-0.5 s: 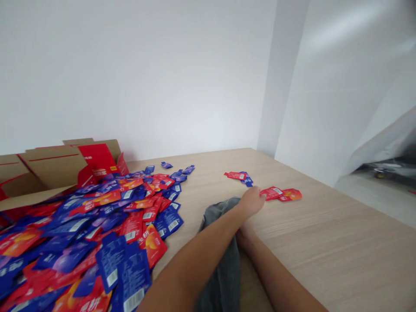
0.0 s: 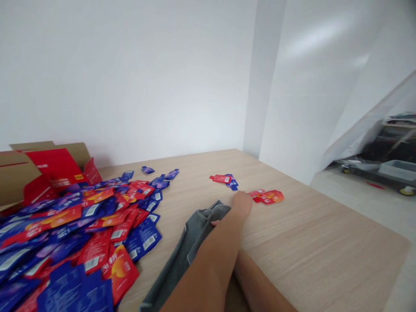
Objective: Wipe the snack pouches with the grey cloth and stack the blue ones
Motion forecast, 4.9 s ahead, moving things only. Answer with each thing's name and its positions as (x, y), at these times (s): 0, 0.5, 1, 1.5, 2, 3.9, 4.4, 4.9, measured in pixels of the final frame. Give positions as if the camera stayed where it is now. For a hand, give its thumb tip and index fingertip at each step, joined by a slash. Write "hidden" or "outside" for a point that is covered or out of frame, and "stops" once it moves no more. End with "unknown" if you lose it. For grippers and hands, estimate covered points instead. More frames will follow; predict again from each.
red snack pouch: (257, 195) (200, 209) (201, 250) (202, 235) (198, 241) hidden hidden hidden
red snack pouch: (272, 198) (272, 198) (272, 198) (272, 198) (272, 198) (271, 196) (206, 197) (204, 214)
left hand: (257, 199)/(253, 196) (196, 212)/(203, 216) (203, 234)/(208, 238) (198, 236)/(204, 233) (193, 237)/(202, 233) (271, 199)/(267, 195) (207, 201)/(212, 202) unknown

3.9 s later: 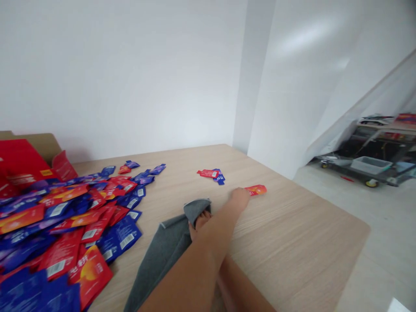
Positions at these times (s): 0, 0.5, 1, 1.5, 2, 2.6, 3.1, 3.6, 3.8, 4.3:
grey cloth: hidden (183, 248) (177, 249) (186, 251) (196, 242) (183, 252) (182, 255) (178, 250) (177, 250) (175, 258)
red snack pouch: (255, 190) (190, 193) (188, 210) (185, 230) (189, 224) (179, 235) (177, 230) (154, 212) (72, 189) hidden
left hand: (255, 193)/(252, 189) (191, 197)/(196, 197) unknown

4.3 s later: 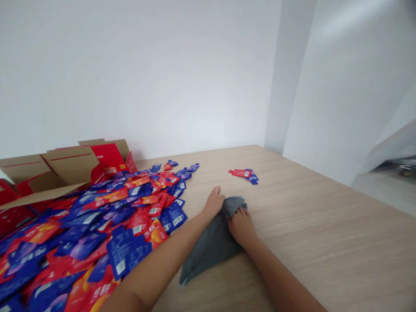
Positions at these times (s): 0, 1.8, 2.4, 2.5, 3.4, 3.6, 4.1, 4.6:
grey cloth: (214, 241) (223, 265) (215, 262) (217, 264) (226, 272) (226, 274) (224, 274) (217, 277)
red snack pouch: (240, 173) (207, 217) (201, 202) (199, 207) (204, 229) (206, 225) (212, 222) (207, 212)
left hand: (223, 195)/(222, 186) (219, 243)/(220, 233) (217, 243)/(218, 229) (217, 245)/(219, 232) (215, 240)/(219, 246) (214, 238)/(221, 236) (212, 237)/(214, 221) (212, 236)/(210, 216)
right hand: (227, 215)/(227, 209) (224, 213)/(226, 223) (209, 227)/(204, 223) (207, 229)/(202, 226) (212, 218)/(213, 216) (215, 216)/(216, 215) (224, 209)/(223, 215) (213, 219)/(213, 223)

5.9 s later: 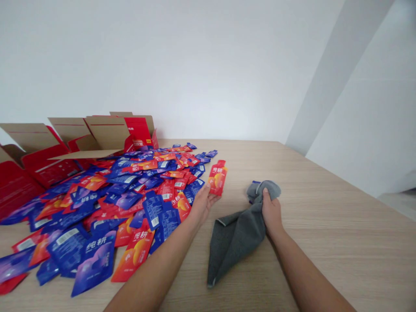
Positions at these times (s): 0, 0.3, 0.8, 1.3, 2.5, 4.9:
grey cloth: (239, 234) (240, 247) (248, 240) (241, 245) (239, 243) hidden
red snack pouch: (217, 179) (209, 184) stops
blue snack pouch: (254, 185) (254, 185) (229, 205) (226, 206) (223, 213) (226, 218)
left hand: (210, 187)/(214, 187) (215, 196)/(213, 190) (228, 218)/(228, 201) (226, 214)/(227, 203) (220, 205)/(220, 204) (219, 260)/(226, 237)
right hand: (263, 190)/(255, 195) (244, 197)/(244, 201) (260, 189)/(253, 193) (235, 207)/(230, 197) (231, 212)/(223, 200) unknown

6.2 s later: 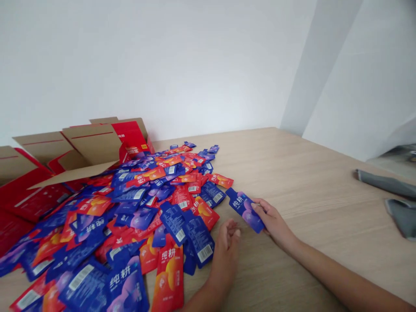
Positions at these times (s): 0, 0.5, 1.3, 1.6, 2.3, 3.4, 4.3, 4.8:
blue snack pouch: (246, 211) (246, 208) (249, 205) (251, 210) (257, 220) (256, 235) (269, 219) (268, 196)
left hand: (237, 230)/(234, 220) (258, 212)/(255, 213) (249, 208)/(254, 228) (252, 211)/(251, 222) (270, 239)/(258, 214) (247, 207)/(247, 212) (243, 210)/(242, 210) (224, 199)/(217, 184)
right hand: (251, 203)/(245, 202) (252, 203)/(249, 206) (251, 204)/(247, 207) (250, 205)/(246, 210) (255, 206)/(247, 199) (250, 214)/(245, 206) (256, 195)/(255, 199) (251, 210)/(246, 197)

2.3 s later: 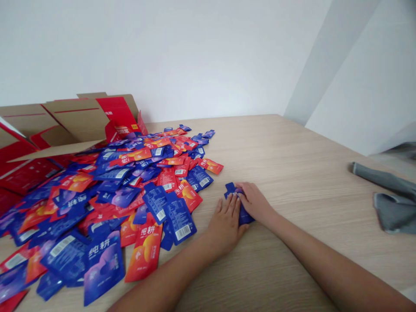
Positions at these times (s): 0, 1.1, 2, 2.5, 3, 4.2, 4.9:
blue snack pouch: (239, 206) (231, 220) (249, 206) (252, 184) (271, 190) stops
blue snack pouch: (200, 178) (200, 178) (200, 178) (202, 174) (198, 171) (242, 199) (248, 210)
left hand: (248, 225)/(241, 200) (228, 193)/(230, 198) (225, 196)/(225, 196) (211, 185)/(206, 170) (204, 178)/(205, 170) unknown
right hand: (240, 193)/(234, 186) (231, 200)/(228, 193) (242, 183)/(241, 187) (235, 196)/(232, 184) (234, 196)/(228, 190) (247, 179)/(247, 187) (245, 181)/(249, 192)

